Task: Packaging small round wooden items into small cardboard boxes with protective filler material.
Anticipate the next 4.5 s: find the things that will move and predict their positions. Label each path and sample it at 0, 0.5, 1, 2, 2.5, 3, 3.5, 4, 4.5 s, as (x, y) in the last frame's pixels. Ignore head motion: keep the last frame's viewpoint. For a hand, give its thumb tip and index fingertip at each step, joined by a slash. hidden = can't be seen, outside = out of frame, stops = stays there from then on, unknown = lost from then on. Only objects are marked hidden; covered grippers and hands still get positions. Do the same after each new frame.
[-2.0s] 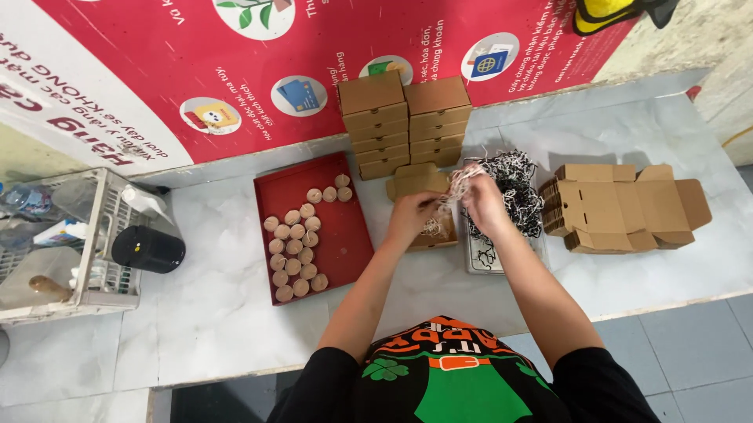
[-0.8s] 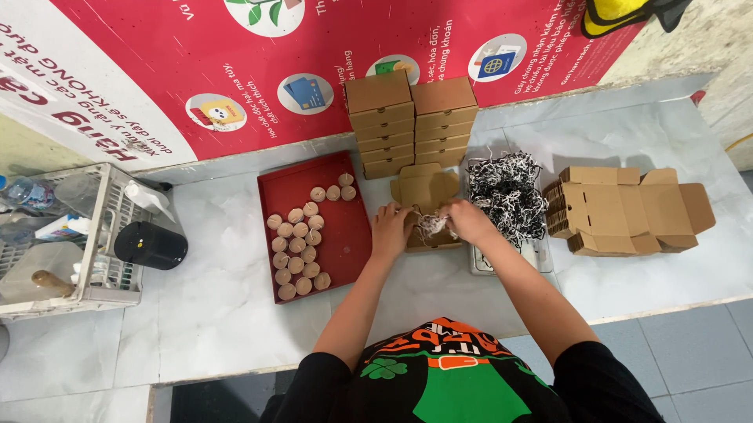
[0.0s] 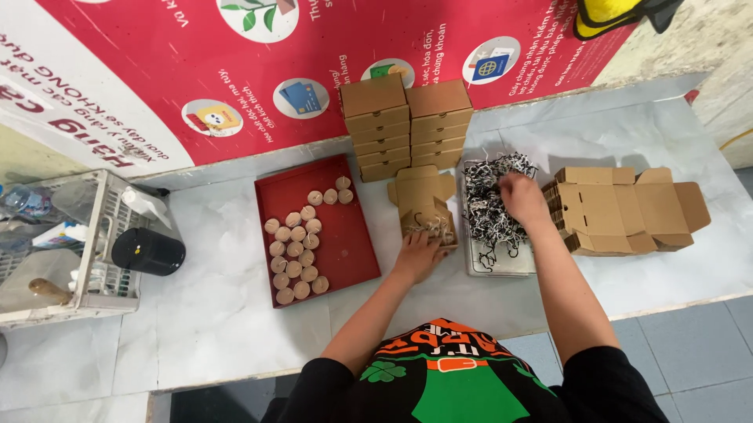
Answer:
second tuft of white paper shreds: hidden hidden hidden hidden (508, 191) (517, 188) (540, 184) (554, 178) (434, 220)
left hand: (443, 250)/(441, 233) (460, 245)/(448, 220) (514, 255)/(490, 238) (515, 235)/(509, 214) (515, 240)/(510, 216) (516, 238)/(514, 214) (510, 230)/(501, 212) (502, 243)/(508, 226) (428, 221)/(430, 204)
right hand: (503, 181)/(499, 177) (508, 193)/(511, 185) (503, 223)/(501, 214) (529, 216)/(526, 203) (509, 207)/(515, 178) (514, 198)/(516, 192) (563, 177)/(565, 177) (574, 161)/(573, 158) (438, 209)/(438, 205)

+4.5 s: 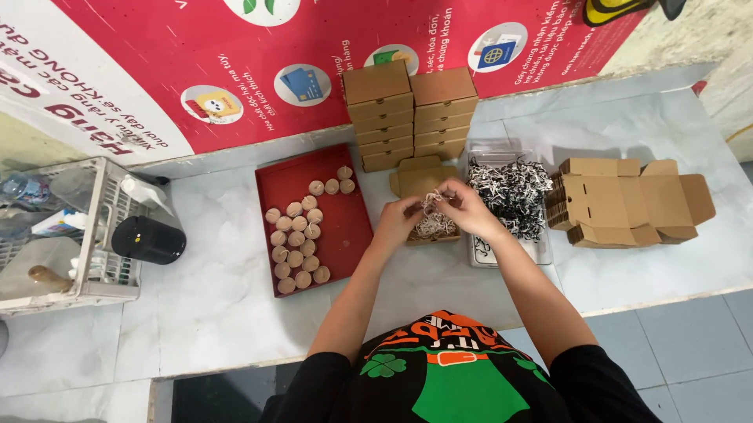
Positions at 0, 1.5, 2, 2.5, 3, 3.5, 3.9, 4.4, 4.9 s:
black and white shredded paper pile: (509, 199) (509, 199) (509, 199) (509, 199) (503, 199) (505, 198) (505, 198) (505, 198) (505, 182)
left hand: (427, 215)/(428, 197) (434, 241)/(426, 219) (443, 243)/(434, 234) (443, 236)/(435, 225) (431, 225)/(427, 212) (426, 228)/(427, 208) (416, 225)/(425, 219) (409, 211)/(414, 201) (425, 230)/(428, 216)
right hand: (437, 202)/(437, 199) (440, 216)/(433, 219) (424, 202)/(421, 202) (518, 123)/(519, 120) (531, 200)/(526, 188) (435, 223)/(436, 220) (447, 205)/(447, 202) (542, 189)/(549, 188) (512, 201)/(517, 197)

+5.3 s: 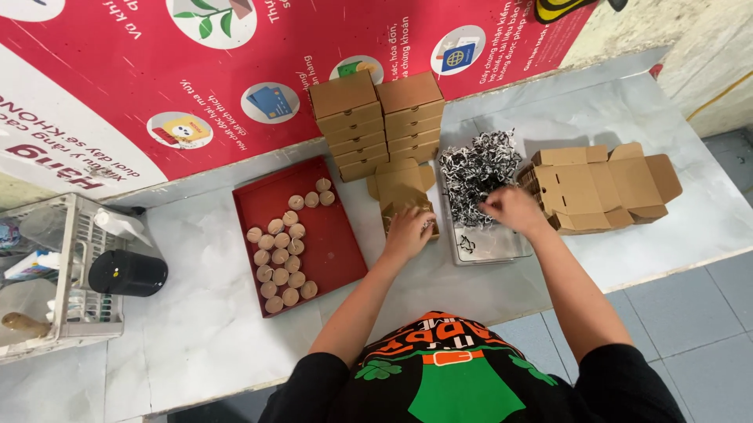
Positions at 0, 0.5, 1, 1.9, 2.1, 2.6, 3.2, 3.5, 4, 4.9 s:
small clear plastic bag: hidden hidden (485, 232) (490, 211) (455, 211) (391, 223) (352, 235) (328, 233) (287, 215) (278, 229)
small round wooden piece: (308, 290) (308, 290) (308, 290) (308, 290) (308, 290) (308, 290) (308, 290) (308, 290) (308, 290) (303, 274)
left hand: (431, 230)/(432, 216) (475, 236)/(479, 218) (466, 219)/(471, 204) (466, 242)/(462, 207) (456, 231)/(458, 224) (387, 224)/(389, 220) (343, 228)/(335, 219) (316, 226)/(315, 221) (272, 220)/(267, 218) (264, 240)/(261, 234)
right hand: (486, 203)/(491, 198) (487, 218)/(484, 193) (489, 225)/(491, 220) (505, 204)/(515, 193) (476, 206)/(469, 204) (407, 226)/(402, 202) (359, 234)/(353, 220) (342, 225)/(330, 192) (330, 280)/(318, 268) (310, 284)/(304, 266)

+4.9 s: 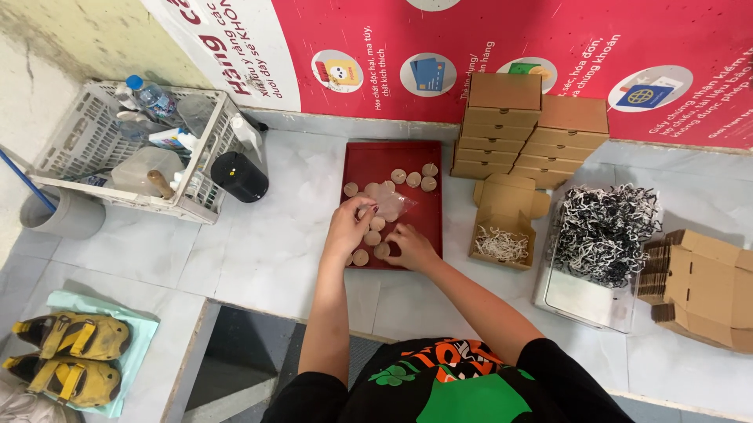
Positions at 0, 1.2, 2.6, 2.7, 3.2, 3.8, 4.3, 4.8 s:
small brown cardboard box: (506, 228) (506, 228) (506, 228) (506, 228) (506, 228) (523, 238) (570, 247) (567, 253)
second tuft of white paper shreds: (501, 244) (501, 244) (501, 244) (501, 244) (501, 244) (519, 256) (562, 274) (562, 271)
small clear plastic bag: (389, 203) (524, 238) (528, 236) (525, 239) (505, 246) (519, 252) (560, 270) (560, 266)
small round wooden piece: (382, 250) (525, 227) (529, 240) (527, 242) (508, 248) (521, 254) (562, 273) (561, 271)
left hand: (373, 209)/(372, 201) (507, 251)/(518, 245) (503, 230)/(503, 232) (504, 232)/(504, 231) (484, 245)/(478, 230) (486, 247)/(485, 231) (535, 300)/(541, 227) (539, 292)/(518, 212)
right hand: (386, 263)/(387, 244) (543, 238)/(536, 214) (573, 259)/(562, 248) (561, 254)/(555, 248) (528, 252)/(533, 250) (565, 260)/(561, 248) (626, 264)/(604, 256) (628, 261)/(614, 263)

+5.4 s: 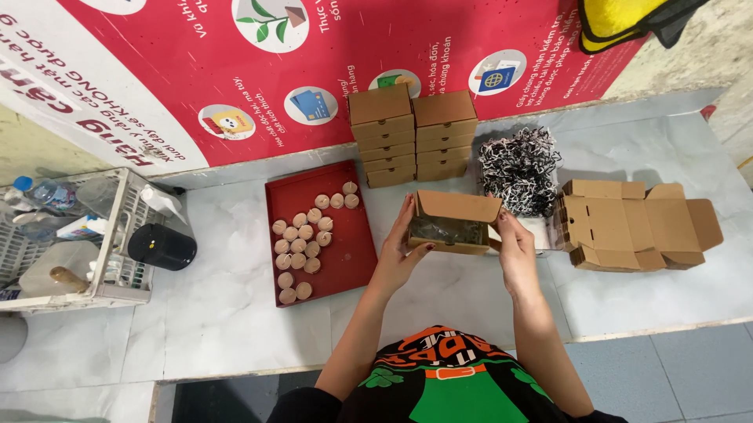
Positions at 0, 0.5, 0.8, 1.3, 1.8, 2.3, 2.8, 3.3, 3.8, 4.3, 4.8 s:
small brown cardboard box: (453, 223) (440, 219) (442, 218) (440, 103) (444, 98) stops
foldable brown cardboard box: hidden hidden (634, 221) (634, 221) (634, 221) (640, 222) (660, 183) (444, 200) (424, 231) (428, 232) (428, 235)
left hand: (432, 247)/(416, 201) (419, 234)/(399, 199) (416, 230)/(404, 199) (382, 149)/(372, 116) (404, 155)/(398, 124) (534, 249)/(540, 236) (563, 227)/(576, 225) (410, 235)/(432, 234) (408, 266)/(393, 224) (422, 268)/(404, 217) (415, 264)/(408, 218)
right hand: (502, 216)/(490, 199) (453, 250)/(457, 215) (451, 246)/(457, 216) (455, 126)/(461, 95) (474, 154)/(489, 121) (568, 224)/(576, 223) (644, 229)/(638, 231) (444, 274)/(450, 270) (431, 292)/(430, 276) (456, 269)/(457, 253) (447, 278)/(457, 228)

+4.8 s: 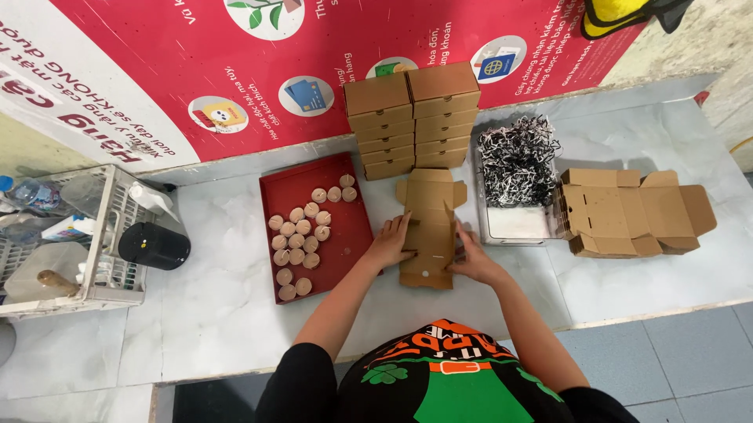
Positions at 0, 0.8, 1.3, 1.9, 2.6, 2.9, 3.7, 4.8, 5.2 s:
foldable brown cardboard box: (429, 228) (432, 224) (432, 215) (431, 207) stops
black and white shredded paper pile: (518, 162) (518, 162) (518, 162) (520, 171) (514, 187) (511, 189) (510, 194) (511, 196) (510, 203)
clear plastic container: (516, 188) (516, 188) (516, 188) (521, 196) (516, 221) stops
tuft of black paper shreds: hidden hidden hidden hidden hidden (527, 219) (530, 214) (573, 176) (557, 168)
left hand: (416, 257)/(408, 211) (411, 273)/(411, 218) (417, 252)/(412, 249) (479, 234)/(474, 203) (516, 244)/(515, 229) (526, 239)/(521, 231) (508, 246)/(506, 236) (510, 229)/(510, 232) (492, 241)/(499, 211)
right hand: (449, 270)/(458, 220) (452, 241)/(459, 214) (449, 253)/(452, 245) (498, 255)/(495, 248) (517, 207)/(528, 199) (529, 219)/(532, 214) (537, 220)/(538, 213) (582, 166)/(580, 161) (557, 155)/(547, 159)

